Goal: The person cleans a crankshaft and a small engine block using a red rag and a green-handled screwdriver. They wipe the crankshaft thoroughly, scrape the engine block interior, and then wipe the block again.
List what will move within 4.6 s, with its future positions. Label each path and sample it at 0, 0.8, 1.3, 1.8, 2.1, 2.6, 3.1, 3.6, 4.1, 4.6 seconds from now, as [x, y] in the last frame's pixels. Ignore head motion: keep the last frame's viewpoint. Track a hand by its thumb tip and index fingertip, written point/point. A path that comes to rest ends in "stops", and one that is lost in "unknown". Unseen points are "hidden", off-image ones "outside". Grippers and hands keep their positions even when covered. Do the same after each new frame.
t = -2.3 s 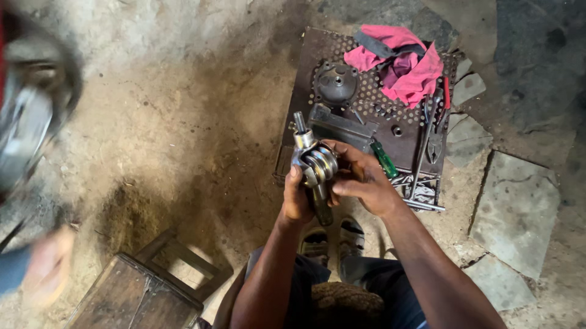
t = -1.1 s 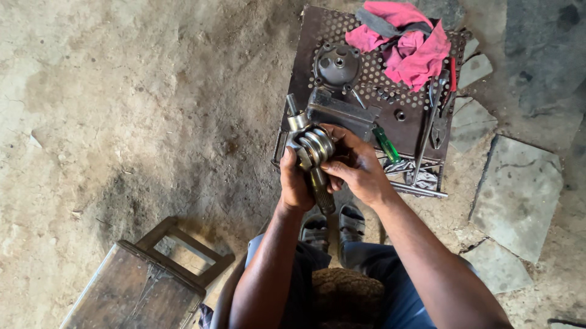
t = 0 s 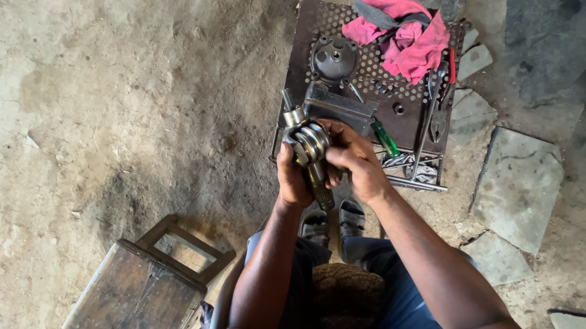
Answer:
right hand: [332, 153]/[320, 126] [316, 163]/[316, 128] [319, 157]/[317, 129] [325, 157]/[320, 131] [323, 156]/[319, 131] [320, 158]/[318, 129] [320, 158]/[318, 129] [319, 158]/[319, 129] [316, 158]/[317, 128] [323, 156]/[318, 130]

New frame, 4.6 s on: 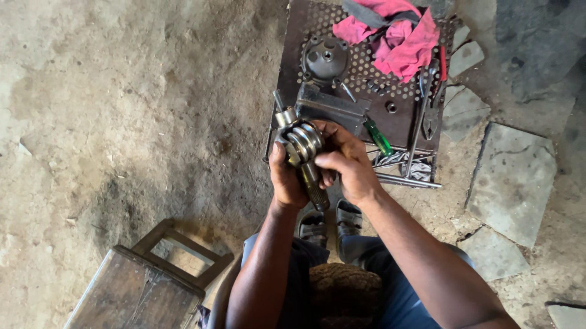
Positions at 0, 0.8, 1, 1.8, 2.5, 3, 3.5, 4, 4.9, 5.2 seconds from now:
steel crankshaft with grooved roller: [301, 150] [301, 150] [300, 149] [293, 143] [293, 143] [287, 146] [289, 148] [289, 147] [299, 143] [298, 143]
green-handled screwdriver: [366, 120] [366, 120] [366, 120] [382, 119] [405, 130] [380, 159] [377, 163] [378, 162] [390, 179] [360, 194]
left hand: [270, 145]/[320, 139] [271, 145]/[323, 134] [266, 143]/[325, 137] [252, 139]/[316, 122] [254, 139]/[320, 125] [244, 141]/[316, 127] [247, 141]/[315, 129] [247, 142]/[316, 129] [260, 139]/[322, 137] [263, 138]/[328, 150]
right hand: [317, 155]/[312, 129] [315, 159]/[314, 128] [341, 154]/[335, 126] [389, 118]/[388, 103] [389, 132]/[379, 123] [370, 151]/[360, 147] [361, 154]/[354, 150] [363, 153]/[357, 148] [380, 167]/[371, 167] [353, 181]/[346, 174]

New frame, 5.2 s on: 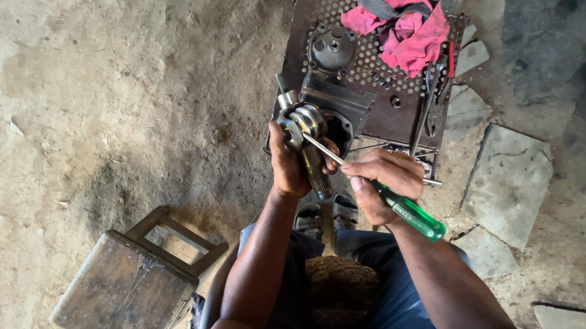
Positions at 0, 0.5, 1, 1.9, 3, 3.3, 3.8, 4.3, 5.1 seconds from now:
steel crankshaft with grooved roller: [301, 134] [304, 134] [303, 133] [307, 135] [307, 133] [307, 134] [308, 132] [310, 126] [314, 139]
green-handled screwdriver: [374, 186] [356, 187] hidden [379, 121] [390, 121] stops
pinkish-red rag with gray band: [400, 28] [400, 28] [400, 28] [400, 28] [401, 27] [538, 51] [434, 201] [368, 168] [401, 178]
left hand: [265, 128]/[331, 143] [270, 126]/[326, 127] [267, 125]/[332, 145] [270, 127]/[332, 122] [269, 124]/[331, 120] [271, 125]/[332, 121] [272, 123]/[333, 134] [299, 128]/[327, 120] [300, 144]/[322, 126]
right hand: [358, 175]/[351, 167] [343, 181]/[338, 166] [398, 133]/[397, 132] [384, 131]/[375, 117] [439, 25]/[459, 30] [539, 22]/[541, 30] [392, 167]/[384, 162] [337, 159]/[328, 160] [362, 158]/[344, 169]

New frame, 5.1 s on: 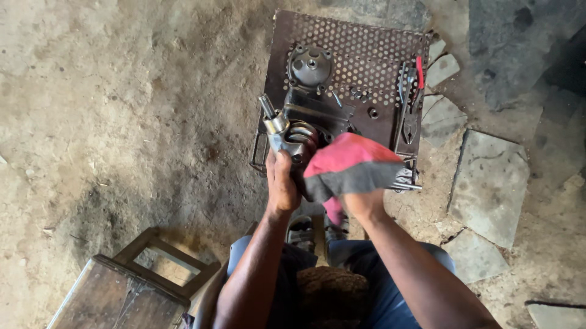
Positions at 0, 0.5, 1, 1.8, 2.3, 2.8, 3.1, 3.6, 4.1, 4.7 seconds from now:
steel crankshaft with grooved roller: [293, 148] [294, 155] [297, 153] [283, 150] [299, 152] [303, 158] [293, 155] [298, 155] [291, 154] [288, 153]
pinkish-red rag with gray band: [350, 170] [331, 171] [332, 167] [332, 162] [330, 164] [325, 166] [325, 166] [322, 175] [310, 167] [308, 166]
left hand: [279, 154]/[301, 136] [289, 168]/[291, 131] [299, 170]/[292, 129] [256, 160]/[300, 141] [294, 166]/[281, 137] [311, 177]/[298, 139] [287, 167]/[296, 140] [290, 160]/[302, 140] [270, 155]/[305, 141] [279, 159]/[296, 137]
right hand: [338, 163]/[323, 174] [327, 168]/[325, 161] [324, 166]/[325, 160] [338, 158]/[342, 141] [321, 153]/[326, 145] [324, 152]/[324, 151] [309, 163]/[317, 157] [304, 167]/[311, 161] [291, 178]/[296, 166] [297, 174]/[304, 165]

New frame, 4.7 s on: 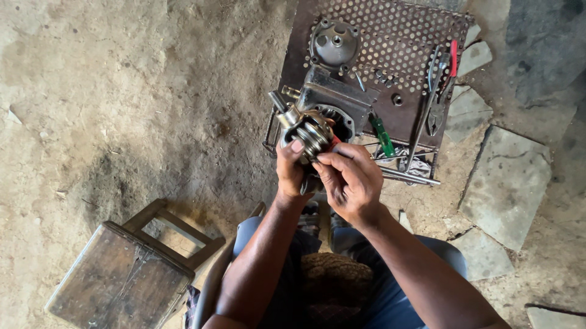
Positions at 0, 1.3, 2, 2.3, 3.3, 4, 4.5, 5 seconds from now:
steel crankshaft with grooved roller: [307, 139] [310, 143] [311, 143] [315, 148] [316, 146] [310, 146] stops
pinkish-red rag with gray band: [330, 155] [335, 174] [342, 167] [344, 170] [345, 174] [341, 178] [347, 182] [342, 184]
left hand: [297, 144]/[316, 122] [294, 138]/[314, 122] [321, 154]/[319, 120] [300, 143]/[316, 122] [308, 147]/[319, 120] [321, 154]/[323, 122] [304, 146]/[314, 120] [308, 151]/[318, 120]
right hand: [315, 162]/[324, 153] [331, 161]/[329, 148] [338, 154]/[342, 147] [338, 155]/[340, 150] [340, 154]/[346, 149] [337, 155]/[345, 151] [341, 159]/[349, 153] [336, 157]/[349, 157]

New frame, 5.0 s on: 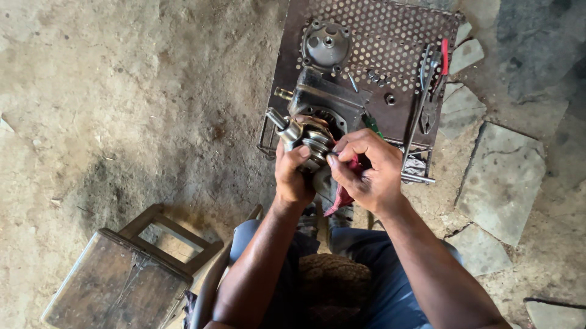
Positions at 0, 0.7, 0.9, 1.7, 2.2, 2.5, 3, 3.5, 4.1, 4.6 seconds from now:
pinkish-red rag with gray band: [338, 183] [335, 179] [332, 179] [340, 184] [334, 181] [340, 179] [363, 155] [334, 163] [329, 174] [337, 177]
left hand: [304, 151]/[313, 121] [293, 145]/[308, 119] [298, 149]/[303, 118] [294, 144]/[309, 118] [302, 145]/[308, 118] [315, 151]/[311, 122] [283, 144]/[315, 122] [293, 145]/[314, 124] [309, 152]/[307, 118] [298, 150]/[308, 120]
right hand: [331, 157]/[344, 157] [332, 161]/[332, 151] [329, 160]/[336, 153] [325, 161]/[334, 149] [327, 161]/[331, 152] [334, 155]/[340, 148] [381, 123]/[377, 116] [324, 155]/[332, 139] [325, 148]/[328, 144] [330, 146]/[338, 130]

